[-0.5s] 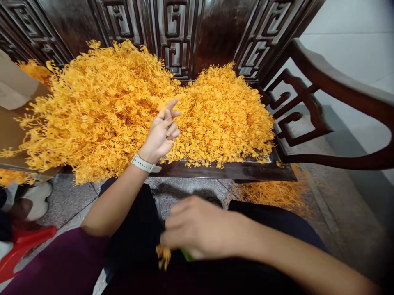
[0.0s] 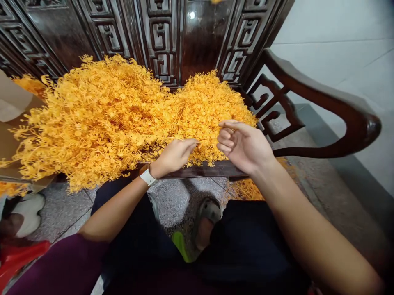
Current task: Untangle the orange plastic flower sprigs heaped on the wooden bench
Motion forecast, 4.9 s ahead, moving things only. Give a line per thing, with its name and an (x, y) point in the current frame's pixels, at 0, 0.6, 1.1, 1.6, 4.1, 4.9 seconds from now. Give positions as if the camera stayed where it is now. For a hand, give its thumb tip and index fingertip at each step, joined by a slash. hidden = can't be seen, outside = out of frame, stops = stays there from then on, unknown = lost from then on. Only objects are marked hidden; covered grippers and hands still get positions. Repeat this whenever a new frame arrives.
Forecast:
thin orange plastic flower stem: hidden (205, 188) (215, 178) (221, 175) hidden (209, 149)
left hand: (197, 146)/(201, 148) (211, 187)/(200, 186) (221, 182)/(205, 189) (226, 183)/(203, 193) (235, 164)/(230, 158) (203, 148)/(205, 154)
right hand: (228, 117)/(222, 124) (196, 155)/(196, 156) (235, 113)/(244, 129) (257, 107)/(270, 125) unknown

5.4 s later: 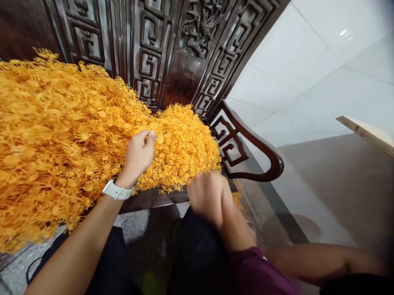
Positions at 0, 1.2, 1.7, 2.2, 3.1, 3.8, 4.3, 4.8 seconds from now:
thin orange plastic flower stem: hidden hidden hidden hidden (156, 151) (162, 144) (167, 154) (173, 165)
left hand: (152, 131)/(155, 141) (187, 156)/(183, 165) unknown
right hand: (181, 179)/(192, 182) (182, 200)/(176, 201) unknown

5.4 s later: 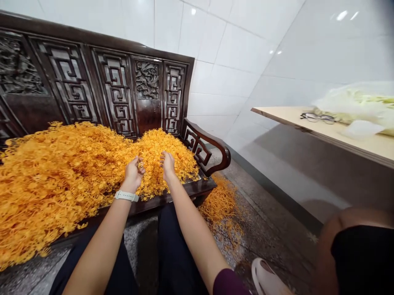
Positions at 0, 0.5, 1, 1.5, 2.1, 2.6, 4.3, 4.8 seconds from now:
thin orange plastic flower stem: (140, 166) (159, 167) (168, 188) (136, 198) (138, 193) hidden hidden (139, 179)
left hand: (140, 156)/(141, 160) (161, 171)/(156, 175) (171, 183)/(164, 196) (143, 180)/(137, 193) (139, 174)/(136, 186) (129, 169)/(130, 179) (138, 165)/(140, 170) (136, 170)/(137, 173)
right hand: (163, 152)/(161, 153) (164, 152)/(160, 156) (170, 157)/(168, 168) (174, 171)/(164, 174) (151, 185)/(151, 192) (136, 225)/(144, 240) (126, 242)/(132, 232) (149, 177)/(142, 179)

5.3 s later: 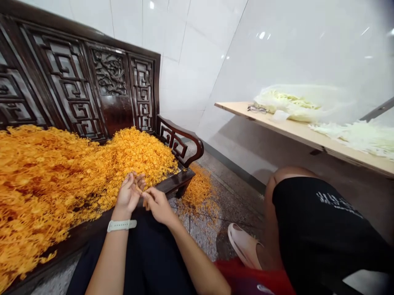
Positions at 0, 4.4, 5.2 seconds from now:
right hand: (145, 191)/(144, 197) (180, 174)/(178, 171) (152, 192)/(161, 176)

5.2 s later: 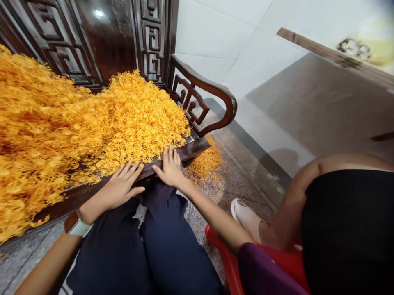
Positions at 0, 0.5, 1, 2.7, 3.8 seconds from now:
left hand: (140, 186)/(141, 166) (144, 177)/(145, 160) (54, 158)/(56, 145) unknown
right hand: (155, 164)/(168, 146) (152, 155)/(158, 141) (128, 186)/(128, 168) unknown

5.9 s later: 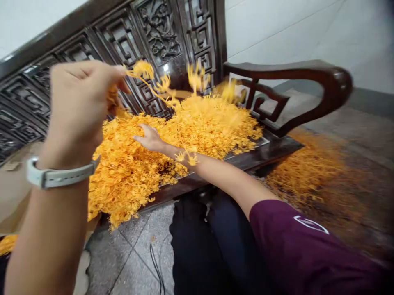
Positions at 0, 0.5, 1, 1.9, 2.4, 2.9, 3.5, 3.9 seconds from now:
branched orange plastic flower sprig: (175, 102) (260, 143) (283, 173) (276, 201) (248, 238) (226, 215) (234, 234) (244, 230)
left hand: (119, 70)/(117, 83) (189, 141)/(183, 144) (202, 154)/(198, 149) (254, 207)/(238, 187) (232, 217)/(230, 228) (226, 211)/(219, 223) (229, 219)/(222, 229) (246, 227)/(231, 238)
right hand: (133, 137)/(139, 127) (285, 124)/(240, 128) (276, 156)/(266, 154) (280, 165)/(251, 182) (302, 161)/(296, 183) (237, 111)/(215, 136) (251, 204)/(255, 210) (281, 160)/(273, 173)

